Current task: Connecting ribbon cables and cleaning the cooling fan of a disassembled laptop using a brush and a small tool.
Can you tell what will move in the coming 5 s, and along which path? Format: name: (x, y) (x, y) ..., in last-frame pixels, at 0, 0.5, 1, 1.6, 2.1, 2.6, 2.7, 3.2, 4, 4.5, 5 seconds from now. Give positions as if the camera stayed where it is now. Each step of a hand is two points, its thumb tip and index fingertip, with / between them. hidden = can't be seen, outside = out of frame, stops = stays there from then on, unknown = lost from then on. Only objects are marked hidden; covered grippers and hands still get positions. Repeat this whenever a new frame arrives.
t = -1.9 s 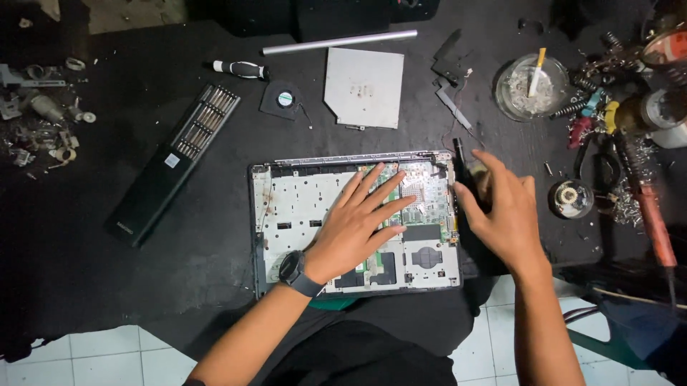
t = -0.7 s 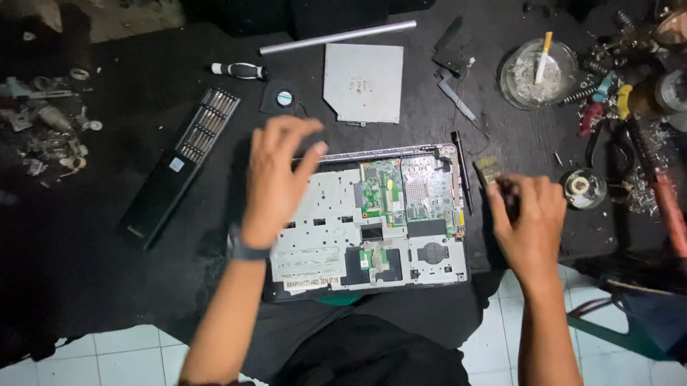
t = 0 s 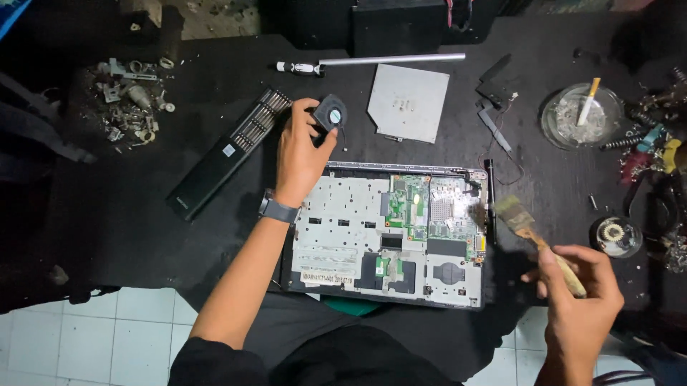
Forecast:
small laptop cooling fan: (331, 114) (377, 208) (385, 211) (385, 215) (384, 221) (389, 226) (391, 224) (391, 228) (378, 225) (375, 223) (392, 225)
wooden-handled paintbrush: (537, 242) (477, 259) (429, 227) (432, 230) (433, 237) (437, 244) (425, 253) (438, 238) (433, 268) (417, 279) (454, 257)
left hand: (333, 134)/(318, 109) (367, 197)/(382, 197) (371, 204)/(385, 190) (366, 204)/(384, 195) (352, 206)/(382, 203) (344, 213)/(387, 210) (345, 214)/(387, 211) (342, 214)/(397, 204) (373, 229)/(377, 209) (372, 222)/(363, 199) (398, 246)/(381, 198)
right hand: (545, 251)/(556, 252) (499, 265)/(492, 254) (442, 235)/(435, 227) (441, 239)/(437, 231) (440, 251)/(430, 248) (434, 257)/(427, 251) (442, 255)/(432, 250) (446, 253)/(437, 248) (439, 286)/(439, 275) (426, 294)/(422, 289) (473, 273)/(463, 264)

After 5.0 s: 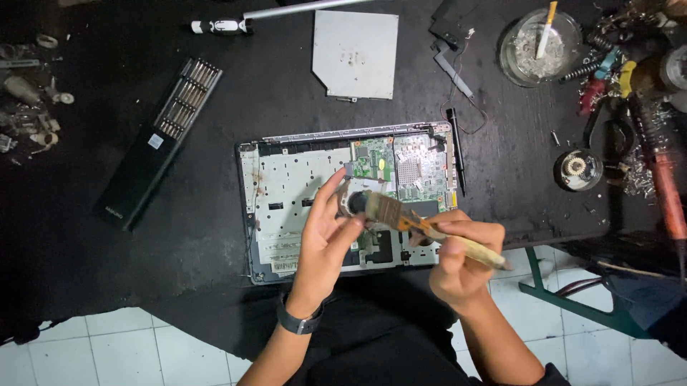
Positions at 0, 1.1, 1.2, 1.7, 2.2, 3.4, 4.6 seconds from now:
small laptop cooling fan: (359, 202) (374, 206) (369, 211) (371, 218) (351, 204) (325, 222) (431, 236)
wooden-handled paintbrush: (429, 229) (407, 232) (429, 214) (469, 211) (405, 263) (540, 196) (497, 173)
left hand: (369, 222)/(342, 171) (373, 232)/(359, 179) (373, 230)/(360, 182) (372, 230)/(360, 190) (336, 203)/(344, 178) (302, 221)/(313, 210) (398, 246)/(403, 222)
right hand: (450, 238)/(438, 229) (415, 230)/(401, 228) (447, 219)/(432, 214) (487, 206)/(471, 203) (410, 285)/(404, 277) (584, 158)/(551, 178) (447, 234)/(469, 208)

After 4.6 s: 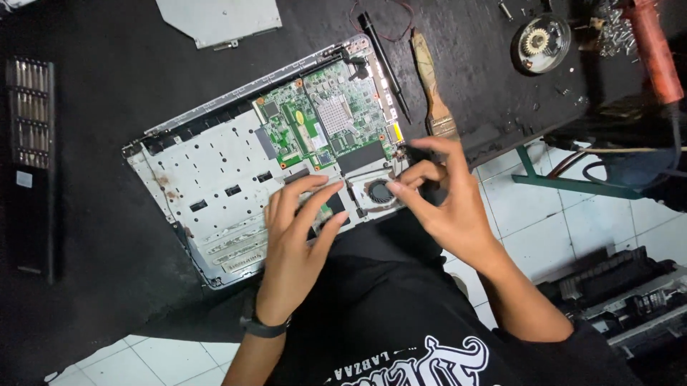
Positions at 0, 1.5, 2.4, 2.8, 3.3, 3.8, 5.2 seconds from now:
left hand: (342, 215)/(341, 185) (361, 208)/(348, 175) (359, 207)/(349, 177) (359, 207)/(345, 176) (376, 208)/(370, 175) (390, 192)/(383, 157) (388, 189)/(381, 153)
right hand: (393, 184)/(411, 144) (393, 182)/(404, 165) (393, 181)/(404, 164) (404, 162)/(407, 162) (397, 158)/(396, 154) (394, 155)/(394, 157) (395, 152)/(396, 148)

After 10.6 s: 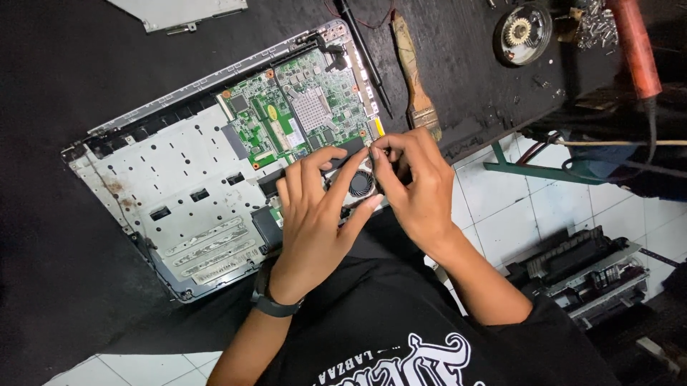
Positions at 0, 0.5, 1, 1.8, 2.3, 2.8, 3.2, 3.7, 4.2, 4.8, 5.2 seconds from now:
wooden-handled paintbrush: (413, 78) (413, 78) (413, 78) (413, 78) (413, 78) (413, 78) (413, 78) (417, 80) (403, 175) (377, 215) (446, 69)
left hand: (376, 197)/(366, 152) (376, 198)/(367, 153) (377, 198)/(368, 152) (372, 192)/(366, 153) (372, 192)/(365, 152) (370, 192)/(362, 153) (283, 234)/(292, 241) (202, 325)/(210, 324) (207, 309)/(210, 317) (210, 302)/(216, 313) (212, 299)/(221, 310)
right hand: (377, 150)/(375, 147) (384, 158)/(374, 144) (383, 168)/(375, 144) (390, 169)/(375, 147) (392, 172)/(374, 147) (410, 160)/(401, 149) (441, 142)/(436, 136) (406, 93)/(435, 90) (380, 179)/(400, 173) (368, 203)/(382, 208) (430, 69)/(457, 78)

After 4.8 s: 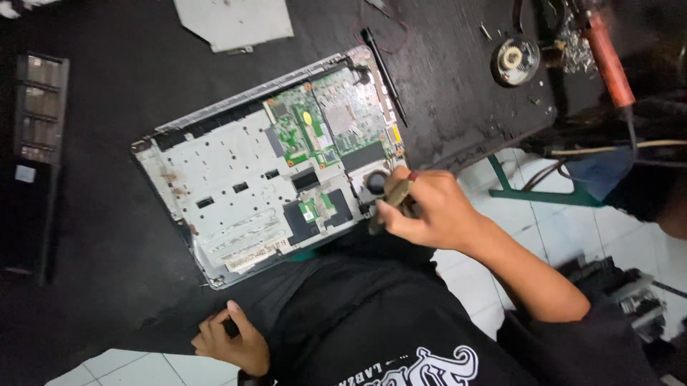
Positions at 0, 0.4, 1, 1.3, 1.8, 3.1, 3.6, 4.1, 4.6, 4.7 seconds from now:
wooden-handled paintbrush: (395, 198) (450, 80) (420, 49) stops
black precision screwdriver: (385, 76) (385, 76) (385, 76) (385, 76) (385, 76) (385, 76) (385, 76) (385, 63) (447, 128) (435, 156)
left hand: (230, 304)/(235, 315) (231, 302)/(238, 315) (227, 303)/(236, 315) (227, 303)/(237, 316) (222, 307)/(231, 321) (355, 254)/(359, 259) (321, 235)/(335, 242) (297, 230)/(316, 235) (320, 209)/(336, 216) (322, 209)/(339, 216)
right hand: (387, 190)/(398, 198) (436, 83)/(459, 90) outside outside (214, 16)/(212, 5) (367, 260)/(371, 250) (396, 78)/(402, 75) (385, 84)/(411, 80) (426, 153)/(427, 146) (411, 186)/(447, 141)

